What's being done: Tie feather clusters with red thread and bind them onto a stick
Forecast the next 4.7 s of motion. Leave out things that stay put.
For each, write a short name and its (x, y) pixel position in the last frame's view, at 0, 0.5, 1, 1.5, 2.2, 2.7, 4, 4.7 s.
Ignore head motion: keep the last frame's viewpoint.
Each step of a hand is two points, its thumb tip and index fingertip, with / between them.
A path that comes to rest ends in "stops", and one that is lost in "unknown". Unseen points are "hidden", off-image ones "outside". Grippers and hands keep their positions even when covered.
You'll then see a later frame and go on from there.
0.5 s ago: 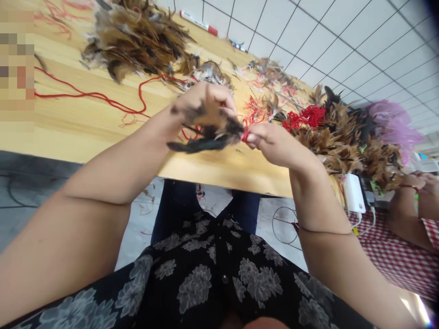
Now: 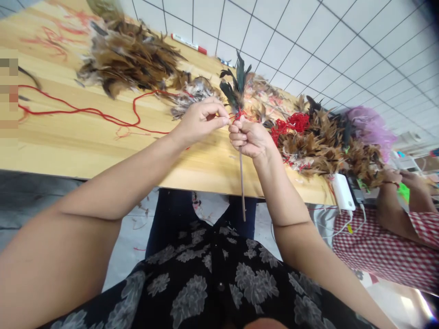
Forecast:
thin stick tipped with dark feathers: (239, 135) (232, 137) (230, 141) (230, 141) (230, 143) (230, 142) stops
long red thread: (137, 127) (139, 125) (144, 130) (141, 128) (148, 127) stops
left hand: (229, 121)/(222, 123) (227, 109)/(208, 111) (225, 128)/(219, 127) (223, 124)/(216, 125) (225, 126)/(218, 127) (227, 123)/(220, 118) (218, 132)/(220, 132) (224, 127)/(219, 125)
right hand: (232, 125)/(239, 124) (224, 130)/(234, 128) (223, 125)/(230, 127) (225, 122)/(229, 129) (224, 129)/(230, 130) (224, 127)/(230, 131) (217, 130)/(228, 129) (224, 123)/(232, 126)

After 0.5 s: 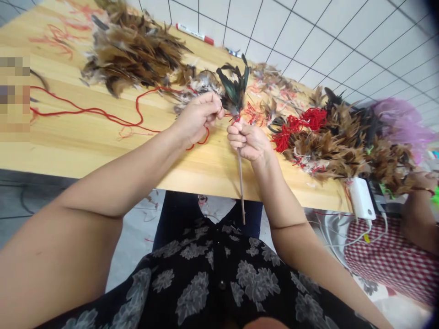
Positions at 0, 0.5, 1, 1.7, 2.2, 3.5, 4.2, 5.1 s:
long red thread: (139, 126) (146, 130) (143, 128) (147, 129) stops
left hand: (232, 107)/(212, 109) (230, 127)/(225, 125) (228, 123)/(221, 123) (230, 126)/(222, 126) (232, 122)/(225, 116) (223, 131)/(224, 131) (230, 125)/(224, 124) (220, 129)/(222, 130)

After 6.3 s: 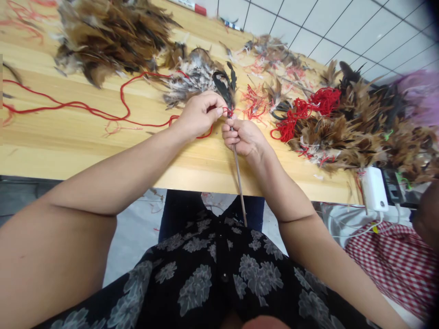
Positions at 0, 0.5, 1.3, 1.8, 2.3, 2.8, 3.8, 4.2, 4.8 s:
thin stick tipped with dark feathers: (233, 139) (233, 142) (235, 153) (230, 151) (231, 151) (230, 152) stops
left hand: (223, 111)/(220, 116) (228, 118)/(223, 121) (222, 127)/(224, 129) (222, 128)/(220, 129) unknown
right hand: (225, 124)/(229, 122) (224, 125)/(228, 124) (225, 142)/(229, 146) (224, 128)/(224, 128) (223, 129)/(222, 131) (220, 127)/(222, 130) (224, 131)/(223, 133) (221, 130)/(222, 133) (221, 131)/(215, 125)

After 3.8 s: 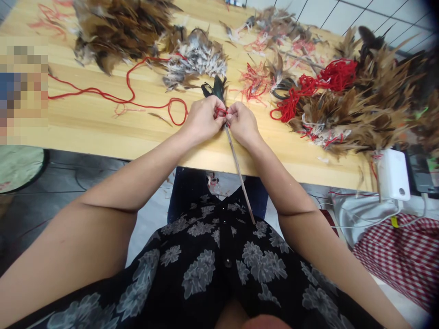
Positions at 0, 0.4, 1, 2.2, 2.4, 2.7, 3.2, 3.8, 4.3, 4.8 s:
left hand: (219, 120)/(222, 115) (222, 119)/(219, 118) (229, 107)/(221, 107) (224, 111)/(217, 111) (223, 112)/(217, 109) (222, 111)/(218, 112) (224, 106)/(217, 105) (222, 113)/(216, 109) (223, 111)/(216, 111) (226, 106)/(213, 103)
right hand: (224, 115)/(224, 116) (220, 113)/(221, 115) (220, 113)/(214, 107) (219, 113)/(219, 114) stops

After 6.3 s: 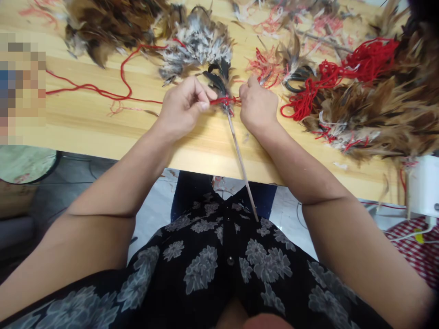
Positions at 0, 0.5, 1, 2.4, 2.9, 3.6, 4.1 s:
left hand: (221, 105)/(202, 104) (217, 89)/(200, 96) (220, 90)/(204, 92) (224, 109)/(214, 102) (228, 106)/(213, 100) (224, 99)/(214, 98) (231, 101)/(216, 101)
right hand: (247, 96)/(238, 100) (242, 94)/(234, 101) (245, 96)/(234, 95) (238, 86)/(244, 86) (222, 101)/(217, 103) (219, 97)/(218, 98) (215, 99)/(220, 102)

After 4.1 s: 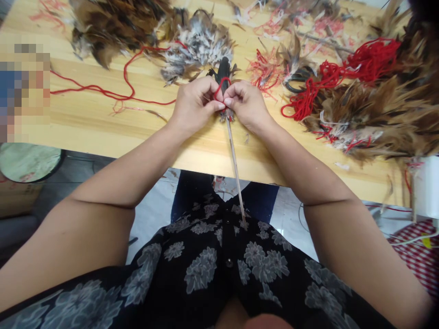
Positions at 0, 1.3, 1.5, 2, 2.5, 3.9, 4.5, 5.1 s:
thin stick tipped with dark feathers: (230, 133) (230, 131) (230, 132) (231, 131) (228, 131) (231, 113) (252, 104) (231, 101)
long red thread: (138, 100) (142, 98) (142, 98) (143, 98) (143, 98) (139, 98) (163, 104) (140, 96)
left hand: (231, 100)/(216, 101) (224, 90)/(211, 94) (228, 88)/(213, 95) (221, 90)/(200, 95) (219, 90)/(203, 96) (225, 94)/(213, 88) (133, 11)/(149, 73) (246, 58)/(232, 68)
right hand: (216, 99)/(221, 102) (229, 104)/(227, 99) (229, 103)/(229, 103) (236, 95)/(239, 104) (219, 100)/(226, 85) (197, 85)/(220, 109) (234, 76)/(243, 93) (213, 102)/(213, 100)

